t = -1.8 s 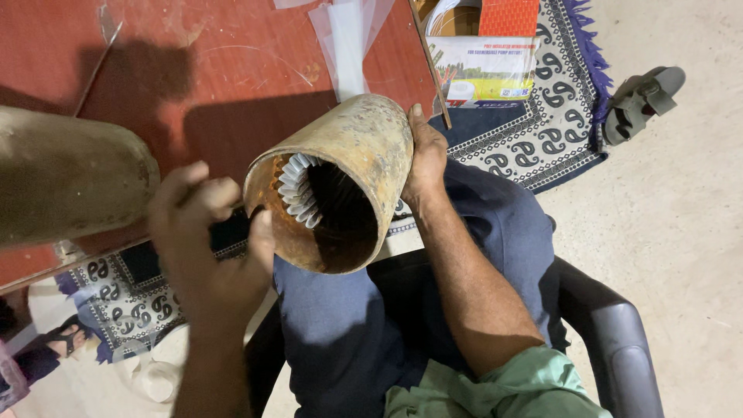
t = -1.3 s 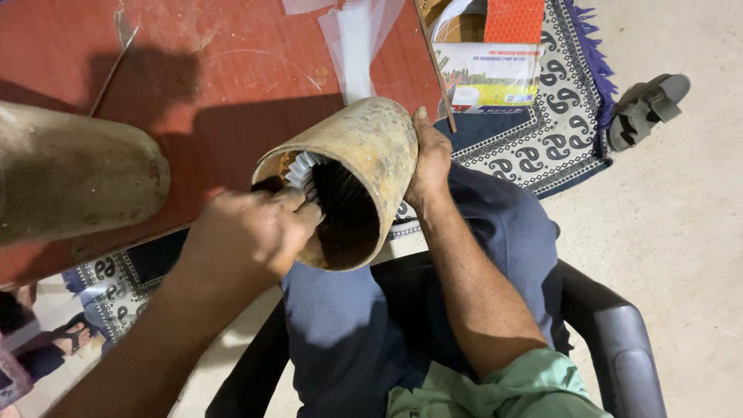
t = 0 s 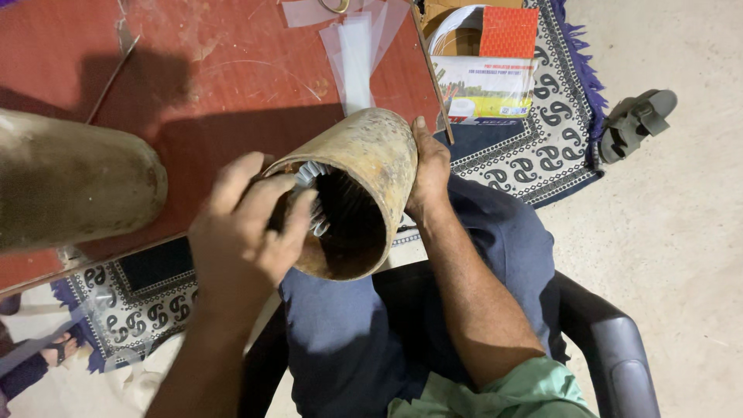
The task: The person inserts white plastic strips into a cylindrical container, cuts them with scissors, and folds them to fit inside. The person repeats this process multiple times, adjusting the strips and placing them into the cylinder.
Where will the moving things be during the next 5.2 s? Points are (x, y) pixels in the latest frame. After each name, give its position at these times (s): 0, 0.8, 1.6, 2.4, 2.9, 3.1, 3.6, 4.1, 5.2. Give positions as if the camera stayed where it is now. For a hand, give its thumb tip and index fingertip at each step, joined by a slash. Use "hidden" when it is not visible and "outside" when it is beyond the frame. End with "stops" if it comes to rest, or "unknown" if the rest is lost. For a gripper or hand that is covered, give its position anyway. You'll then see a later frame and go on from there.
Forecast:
worn metal cylinder (motor stator): (346, 189) (303, 184) (264, 164) (234, 174) (240, 178) (241, 176) (230, 180) (231, 180) (238, 170)
translucent plastic strip with folded end: hidden hidden hidden (309, 195) (310, 204) (309, 202) hidden hidden (378, 222)
left hand: (301, 193)/(286, 182) (307, 239)/(255, 190) (188, 138)/(145, 130) (137, 128)/(141, 154) (130, 128)/(133, 143) (130, 139)/(140, 155) (114, 159)/(123, 156) (157, 156)/(169, 164) (332, 264)/(302, 221)
right hand: (423, 119)/(400, 132) (408, 119)/(381, 132) (378, 165)/(368, 170) (330, 217)/(324, 198) (317, 208)/(326, 212) (316, 208)/(321, 212) (311, 204)/(323, 197) (304, 212)/(314, 201) (424, 240)/(428, 245)

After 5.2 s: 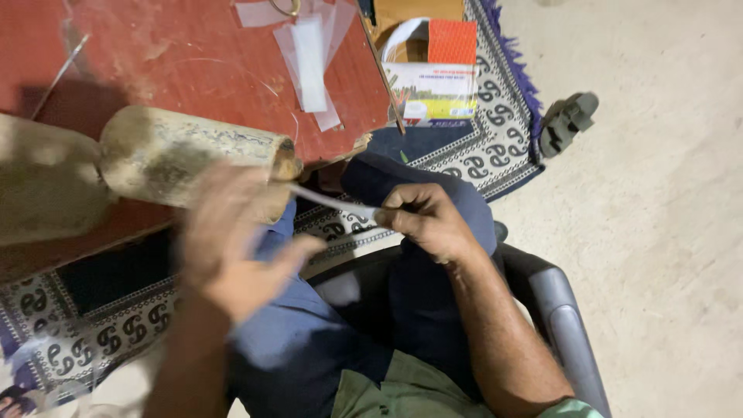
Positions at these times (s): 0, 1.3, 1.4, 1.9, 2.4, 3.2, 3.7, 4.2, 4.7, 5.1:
brass-handled scissors: (286, 6) outside (270, 11) (424, 267) (423, 291) (384, 163) (336, 99) (327, 95) stops
translucent plastic strip with folded end: (337, 204) (264, 194) (274, 197) (330, 248) (332, 255) (334, 243) (334, 224) (336, 227) (294, 199) (287, 190)
left hand: (292, 238)/(260, 195) (256, 156)/(274, 160) (266, 159)/(284, 164) (350, 212)/(361, 220) (359, 224)/(370, 227) (349, 201)/(351, 194) (338, 185)/(329, 158) (334, 181)/(329, 165) (265, 158)/(251, 148) (266, 160)/(248, 148)
right hand: (381, 218)/(384, 223) (303, 15)/outside (328, 68)/(336, 25) (455, 323)/(471, 284) (439, 337)/(464, 312) (395, 199)/(420, 186) (359, 121)/(365, 105) (350, 182)/(346, 182) (312, 98)/(315, 77) (294, 50)/(299, 14)

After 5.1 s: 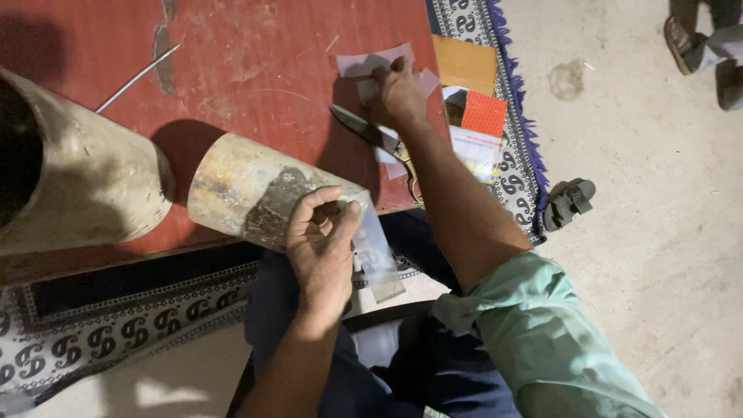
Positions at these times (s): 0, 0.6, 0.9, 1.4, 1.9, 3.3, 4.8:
brass-handled scissors: (390, 144) (390, 144) (390, 144) (390, 144) (390, 144) (390, 144) (404, 160)
translucent plastic strip with folded end: (371, 242) (387, 266) (402, 300) (392, 298) (390, 292) (386, 269) (339, 266)
translucent plastic strip: hidden (425, 250) (430, 302) (398, 313) (393, 303) (392, 271) (352, 264)
left hand: (356, 209)/(342, 194) (385, 218)/(375, 209) (412, 249)/(397, 246) (395, 253)/(359, 201) (389, 252)/(352, 194) (391, 238)/(408, 241) (360, 232)/(374, 247)
right hand: (364, 98)/(377, 68) (428, 181)/(426, 182) (448, 234)/(434, 226) (396, 318)/(403, 325) (397, 321)/(396, 314) (387, 296)/(385, 298) (422, 183)/(429, 174)

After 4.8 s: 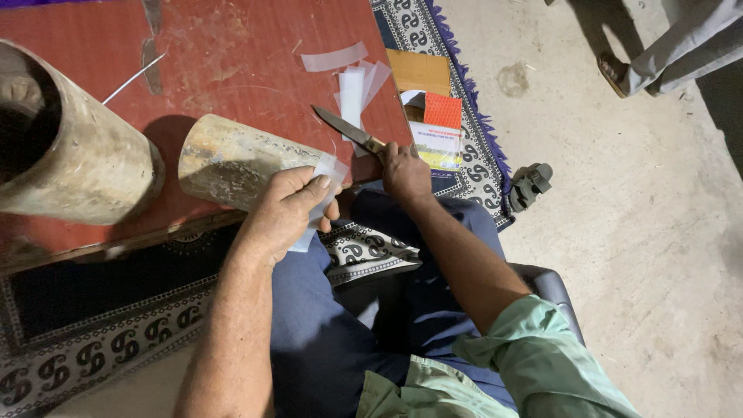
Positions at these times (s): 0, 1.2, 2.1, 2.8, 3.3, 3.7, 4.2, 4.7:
brass-handled scissors: (369, 142) (416, 257) (372, 135) (354, 130) stops
translucent plastic strip with folded end: (313, 209) (331, 227) (324, 211) (325, 209) (304, 196) (356, 217) (397, 258) (392, 257)
translucent plastic strip: (322, 194) (338, 216) (325, 208) (350, 204) (352, 108) (340, 106) stops
left hand: (328, 177)/(343, 192) (352, 202)/(356, 220) (334, 173)/(344, 174) (337, 176)/(335, 159) (301, 159)/(299, 144) (353, 179)/(351, 165) (384, 208)/(388, 201) (388, 212)/(390, 198)
right hand: (388, 162)/(394, 154) (423, 304)/(430, 292) (383, 155)/(392, 158) (350, 203)/(351, 206) (356, 101)/(363, 100) (369, 180)/(366, 181) (402, 207)/(395, 196) (406, 210)/(401, 201)

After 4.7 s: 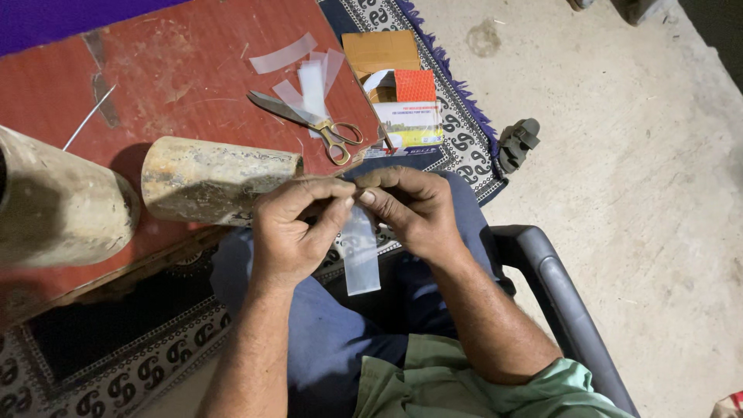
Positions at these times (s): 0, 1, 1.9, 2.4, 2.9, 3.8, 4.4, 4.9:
translucent plastic strip with folded end: (360, 244) (358, 246) (327, 268) (354, 243) (359, 208) (356, 202) (340, 190) (300, 196)
left hand: (346, 201)/(345, 186) (350, 204)/(347, 197) (347, 215)/(344, 220) (342, 224)/(348, 220) (356, 204)/(349, 208) (327, 190)/(325, 178) (296, 192)/(296, 188) (289, 198)/(292, 196)
right hand: (366, 195)/(361, 186) (363, 203)/(363, 201) (359, 229)/(357, 219) (359, 216)/(354, 211) (369, 206)/(370, 202) (367, 196)/(364, 197) (381, 186)/(377, 163) (316, 227)/(308, 184)

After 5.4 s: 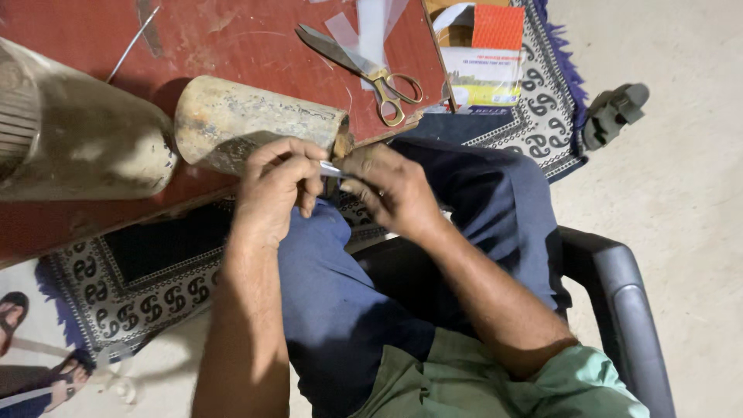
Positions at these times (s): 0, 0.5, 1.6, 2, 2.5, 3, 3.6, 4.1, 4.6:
worn metal cylinder (motor stator): (261, 130) (259, 135) (256, 135) (256, 134) (253, 134) (250, 136) (216, 157) (214, 161) (210, 162)
translucent plastic strip with folded end: (332, 171) (323, 162) hidden hidden hidden hidden hidden (310, 166) (309, 154)
left hand: (308, 165)/(317, 157) (250, 144)/(236, 123) (245, 144)/(217, 120) (240, 140)/(223, 123) (230, 139)/(217, 124) (215, 144)/(207, 129) (152, 134)/(166, 130) (147, 135)/(166, 134) (140, 134)/(161, 136)
right hand: (349, 188)/(344, 165) (337, 172)/(333, 159) (313, 178)/(311, 159) (324, 183)/(322, 160) (312, 186)/(321, 172) (313, 180)/(318, 169) (319, 182)/(317, 166) (314, 178)/(319, 168) (306, 172)/(313, 171)

